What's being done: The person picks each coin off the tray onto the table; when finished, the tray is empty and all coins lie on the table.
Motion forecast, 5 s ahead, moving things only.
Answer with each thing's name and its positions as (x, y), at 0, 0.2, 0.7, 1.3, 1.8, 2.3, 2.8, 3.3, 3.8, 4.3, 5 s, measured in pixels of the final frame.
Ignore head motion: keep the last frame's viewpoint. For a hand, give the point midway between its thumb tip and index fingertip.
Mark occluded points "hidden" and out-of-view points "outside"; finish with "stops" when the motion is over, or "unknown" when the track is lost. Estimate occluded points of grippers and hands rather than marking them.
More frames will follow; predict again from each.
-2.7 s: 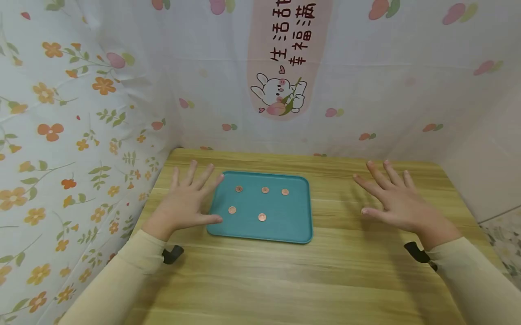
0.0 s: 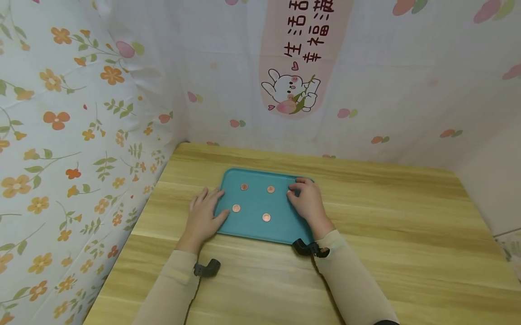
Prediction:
small copper coin: (290, 192) (290, 192) (289, 195) (287, 197) (287, 194) (309, 186) (335, 190) stops
right hand: (292, 189) (292, 190) (290, 197) (289, 198) (289, 194) (311, 185) (339, 188) stops

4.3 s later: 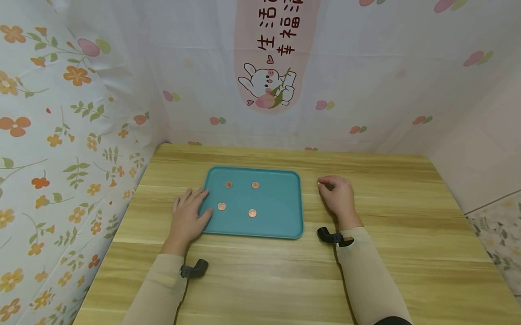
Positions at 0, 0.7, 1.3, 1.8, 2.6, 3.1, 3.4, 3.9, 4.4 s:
right hand: (323, 182) (323, 182) (317, 171) (282, 172) (257, 183) (257, 186) (256, 188) (259, 191) (261, 191)

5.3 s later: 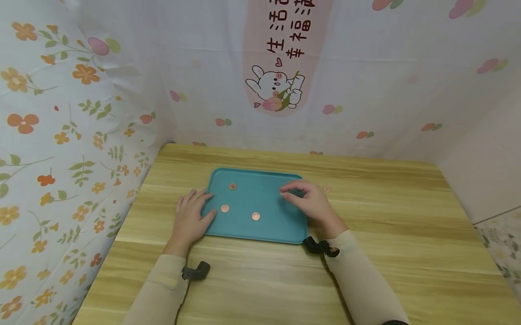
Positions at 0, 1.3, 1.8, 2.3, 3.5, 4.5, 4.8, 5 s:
small copper coin: (282, 192) (350, 192) (348, 190) (350, 190) hidden (350, 191) stops
right hand: (285, 193) (357, 189) (354, 189) (356, 186) (336, 183) (255, 217) stops

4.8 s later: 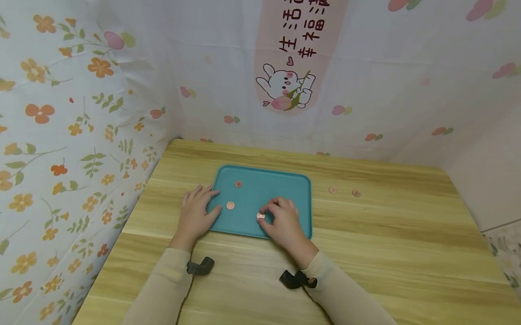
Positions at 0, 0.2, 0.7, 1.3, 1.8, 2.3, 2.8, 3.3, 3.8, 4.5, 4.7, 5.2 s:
small copper coin: (260, 216) (261, 216) (262, 215) (261, 215) (266, 214) (324, 190) (374, 193) (381, 197) (382, 198) (383, 198) (383, 198) hidden
right hand: (262, 217) (261, 216) (263, 218) (262, 218) (266, 214) (327, 190) (378, 193) (387, 197) (388, 198) (389, 200) (389, 200) (390, 196)

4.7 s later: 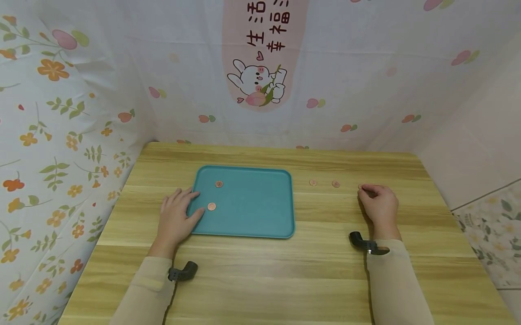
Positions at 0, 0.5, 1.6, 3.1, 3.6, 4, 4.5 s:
small copper coin: (212, 206) (212, 206) (212, 206) (215, 216) (215, 217) stops
right hand: (366, 188) (367, 184) (252, 212) (215, 217) (215, 217) (217, 220) (216, 223)

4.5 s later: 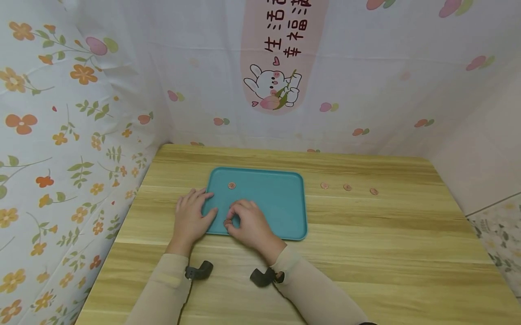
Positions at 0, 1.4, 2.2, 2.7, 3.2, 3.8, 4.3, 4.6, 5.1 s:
small copper coin: (227, 221) (254, 220) (317, 203) (328, 209) stops
right hand: (230, 223) (256, 221) (320, 206) (333, 210) (329, 211) (330, 211) (336, 204) (332, 201) (282, 192)

